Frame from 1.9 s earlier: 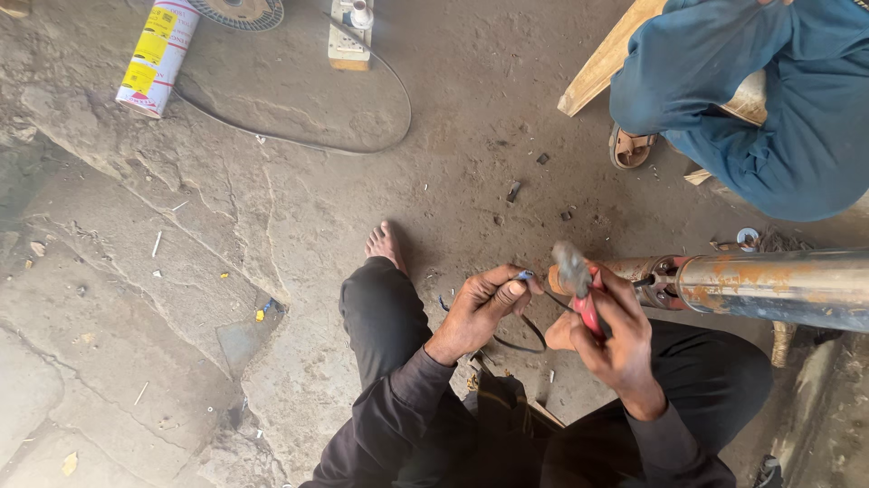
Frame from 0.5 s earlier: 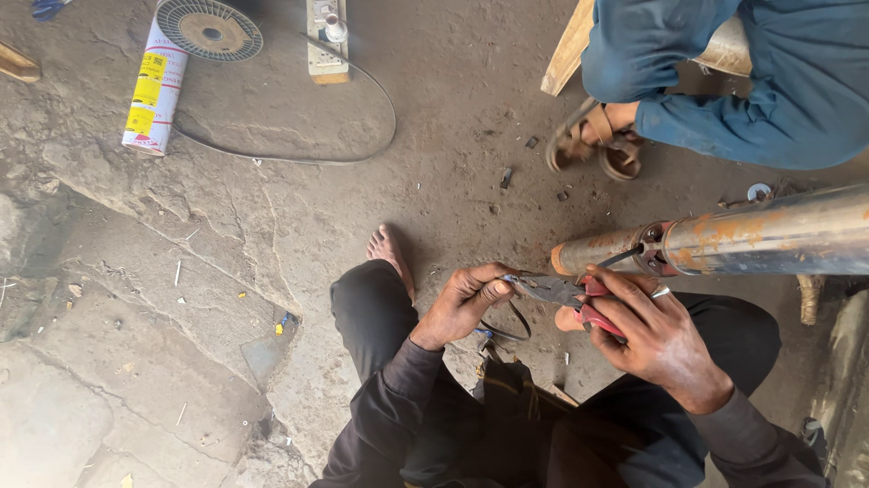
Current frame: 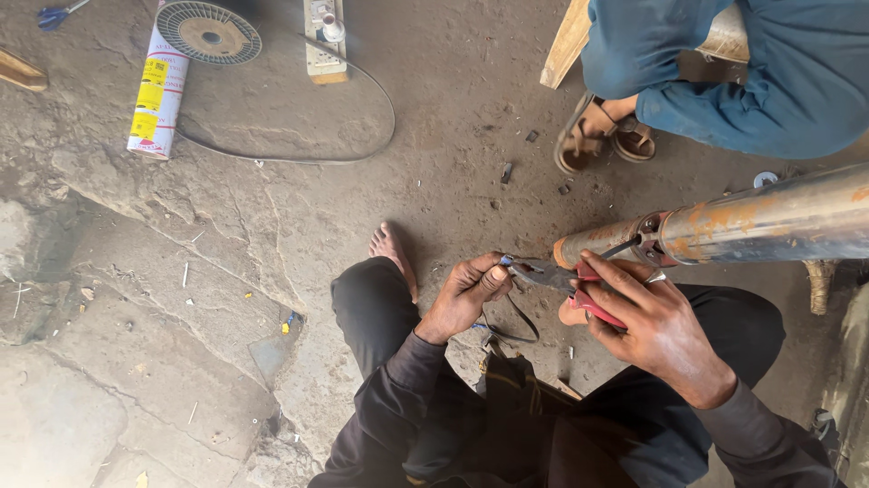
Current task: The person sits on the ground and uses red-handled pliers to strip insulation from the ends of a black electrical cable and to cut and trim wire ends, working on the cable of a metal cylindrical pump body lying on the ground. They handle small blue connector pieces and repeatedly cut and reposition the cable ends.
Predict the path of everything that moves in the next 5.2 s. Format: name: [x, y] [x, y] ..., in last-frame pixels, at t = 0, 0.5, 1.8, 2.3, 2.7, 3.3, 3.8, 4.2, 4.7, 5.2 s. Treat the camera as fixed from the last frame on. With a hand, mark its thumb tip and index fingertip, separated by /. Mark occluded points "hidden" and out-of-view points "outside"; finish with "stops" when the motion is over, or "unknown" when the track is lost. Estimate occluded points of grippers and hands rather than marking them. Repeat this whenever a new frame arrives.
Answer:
red-handled pliers: [570, 286] [577, 286] [555, 321] [550, 301] [543, 297] [566, 293] [577, 298] [574, 299] [599, 367] [618, 357]
black cable with blue tip: [504, 263] [506, 266] [503, 265] [498, 251] [505, 252] [508, 257] [511, 260] [509, 256] [517, 350] [439, 303]
left hand: [503, 271]/[515, 281] [507, 274]/[520, 279] [501, 270]/[527, 283] [496, 257]/[505, 265] [503, 256]/[507, 268] [510, 262]/[513, 261] [513, 267]/[513, 264] [505, 263]/[516, 275] [508, 347]/[499, 373] [417, 299]/[430, 323]
right hand: [591, 314]/[582, 289] [589, 314]/[607, 281] [573, 359]/[578, 339] [556, 329]/[555, 306] [543, 322]/[547, 299] [590, 332]/[577, 298] [591, 320]/[607, 293] [585, 325]/[596, 301] [614, 386]/[626, 363] [641, 369]/[648, 344]

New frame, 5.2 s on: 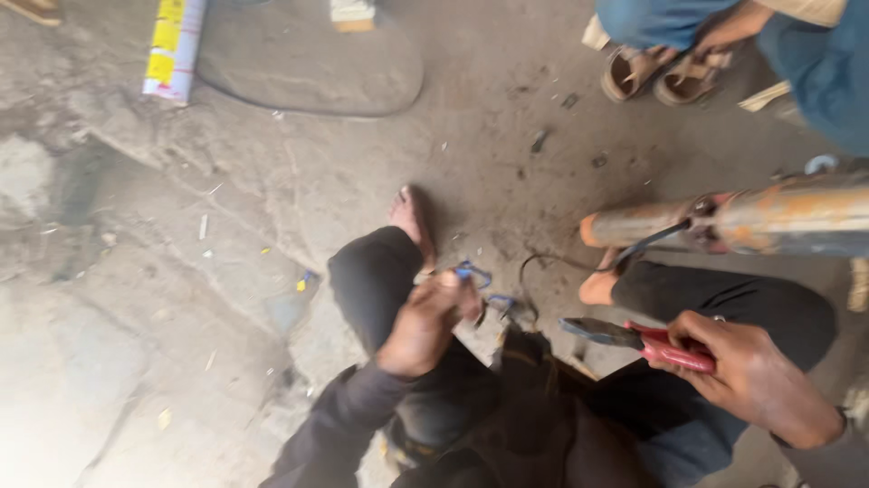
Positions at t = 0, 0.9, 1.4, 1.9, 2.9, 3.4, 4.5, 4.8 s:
red-handled pliers: [641, 340] [610, 314] [613, 313] [641, 307] [629, 222] [625, 231] [614, 234] [597, 233]
black cable with blue tip: [462, 274] [553, 243] [578, 256] [547, 255] [563, 280] [555, 265] [520, 256] [513, 251]
left hand: [440, 268]/[451, 293] [545, 251]/[546, 248] [570, 266]/[564, 254] [538, 263]/[541, 261] [557, 291]/[555, 290] [553, 274]/[551, 265] [538, 265]/[549, 243] [555, 271]/[552, 261]
right hand: [664, 354]/[675, 330] [607, 352]/[615, 323] [607, 347]/[620, 324] [624, 339]/[658, 310] [580, 264]/[596, 229] [598, 285]/[605, 241] [574, 285]/[587, 253] [559, 279]/[584, 237]

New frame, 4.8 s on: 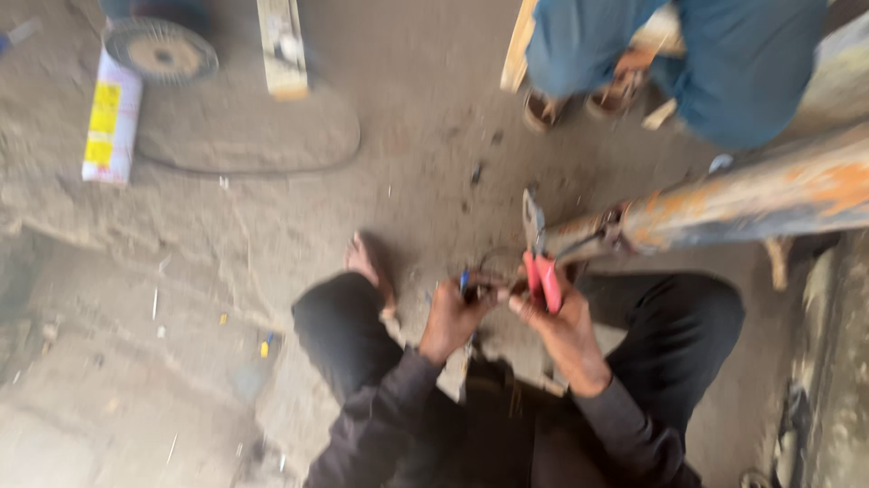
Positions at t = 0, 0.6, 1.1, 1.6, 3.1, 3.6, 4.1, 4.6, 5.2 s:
red-handled pliers: [538, 253] [523, 236] [603, 262] [530, 283] [544, 272] [545, 192] [565, 191] [574, 193] [553, 209]
black cable with blue tip: [464, 282] [462, 277] [451, 266] [445, 267] [430, 234] [476, 120] [504, 143] [507, 150] [504, 160]
left hand: [506, 295]/[503, 286] [495, 280]/[492, 274] [481, 264]/[485, 263] [468, 261]/[483, 256] [415, 231]/[454, 229] [483, 136]/[490, 120] [510, 157]/[510, 138] [510, 166]/[512, 150] [511, 168]/[510, 167]
right hand: [511, 302]/[528, 259] [507, 274]/[507, 254] [581, 267]/[613, 254] [521, 307]/[515, 279] [537, 300]/[526, 265] [545, 240]/[548, 201] [568, 231]/[571, 192] [583, 220]/[616, 177] [549, 228]/[578, 198]

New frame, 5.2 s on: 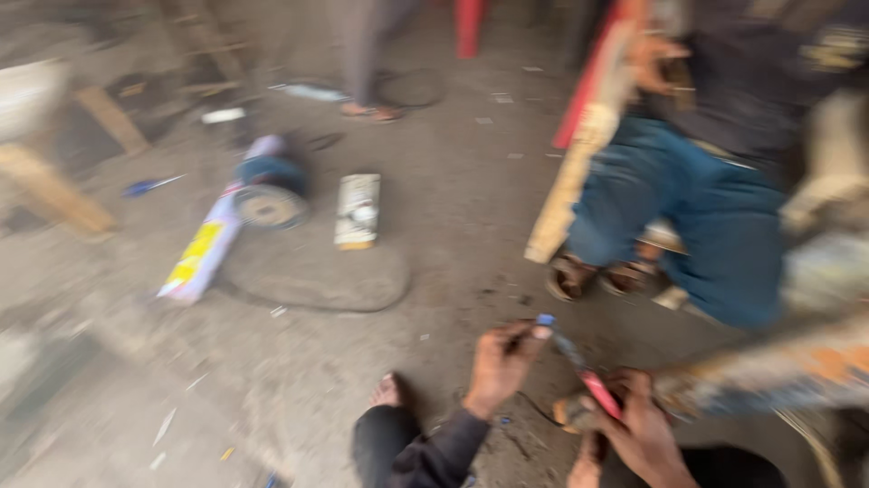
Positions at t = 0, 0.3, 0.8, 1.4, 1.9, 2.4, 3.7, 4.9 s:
red-handled pliers: [584, 374] [587, 377] [598, 372] [605, 373] [615, 390] [633, 444] outside outside
black cable with blue tip: [540, 323] [538, 324] [538, 318] [545, 325] [555, 338] [568, 376] [555, 474] outside
left hand: [547, 330]/[545, 329] [542, 329]/[549, 330] [539, 330]/[533, 327] [546, 338]/[538, 332] [556, 353]/[545, 342] [554, 376]/[553, 356] outside/[548, 467] outside
right hand: [581, 393]/[607, 367] [586, 408]/[593, 397] [601, 413]/[602, 384] [614, 407]/[623, 382] [617, 417]/[625, 397] [627, 479]/[637, 467] outside outside

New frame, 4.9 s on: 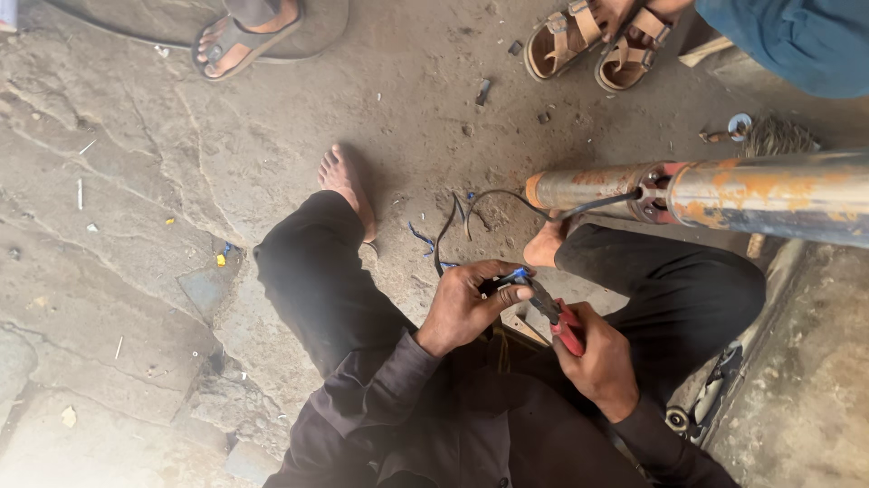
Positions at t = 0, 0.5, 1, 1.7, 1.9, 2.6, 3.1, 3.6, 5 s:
red-handled pliers: [555, 316] [557, 327] [529, 310] [559, 330] [563, 334] [533, 266] [553, 274] [559, 276] [558, 282]
black cable with blue tip: [512, 278] [502, 291] [501, 262] [504, 290] [479, 291] [489, 209] [503, 223] [509, 230] [507, 230]
left hand: [532, 294]/[526, 271] [529, 296]/[528, 280] [491, 251]/[514, 274] [491, 294]/[469, 289] [477, 294]/[470, 284] [471, 214]/[448, 234] [487, 228]/[460, 238] [494, 238]/[465, 242] [491, 239]/[464, 239]
right hand: [554, 328]/[564, 312] [558, 332]/[572, 324] [520, 325]/[522, 324] [559, 336]/[564, 333] [583, 344]/[580, 329] [531, 299]/[533, 283] [552, 307]/[553, 284] [560, 310]/[567, 285] [567, 318]/[570, 266]

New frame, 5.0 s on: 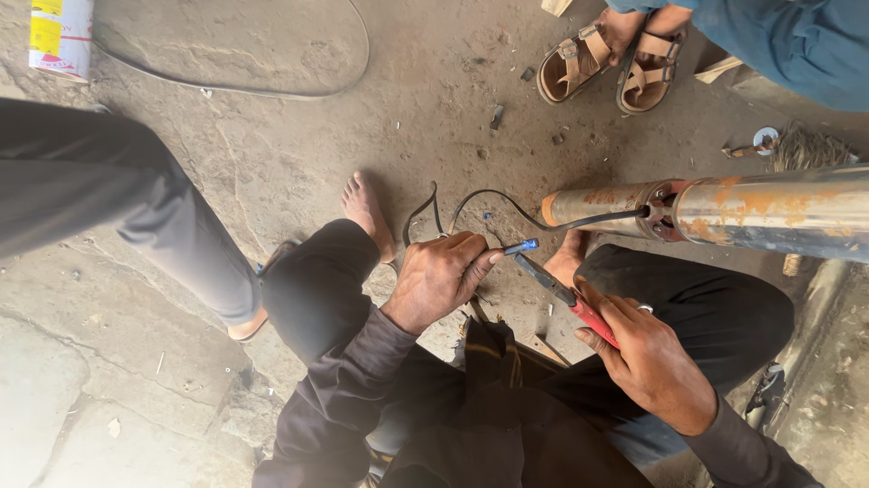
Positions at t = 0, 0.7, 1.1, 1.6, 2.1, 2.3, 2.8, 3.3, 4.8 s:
red-handled pliers: [570, 300] [574, 314] [556, 351] [532, 377] [554, 313] [552, 295] [541, 275] [543, 274] [516, 263]
black cable with blue tip: [517, 248] [520, 271] [497, 303] [484, 297] [480, 207] [492, 213] [519, 219] [522, 221] [444, 196]
left hand: [501, 258]/[476, 258] [506, 282]/[477, 278] [482, 274]/[460, 276] [486, 262]/[470, 255] [452, 203]/[457, 216] [478, 221]/[480, 238] [512, 236]/[509, 235] [513, 239]/[509, 239] [487, 219]/[480, 216]
right hand: [580, 336]/[582, 283] [570, 337]/[591, 326] [547, 391]/[552, 378] [545, 441]/[533, 413] [551, 353]/[549, 346] [540, 329]/[537, 304] [521, 303]/[530, 273] [522, 306]/[528, 281] [566, 221]/[586, 216]

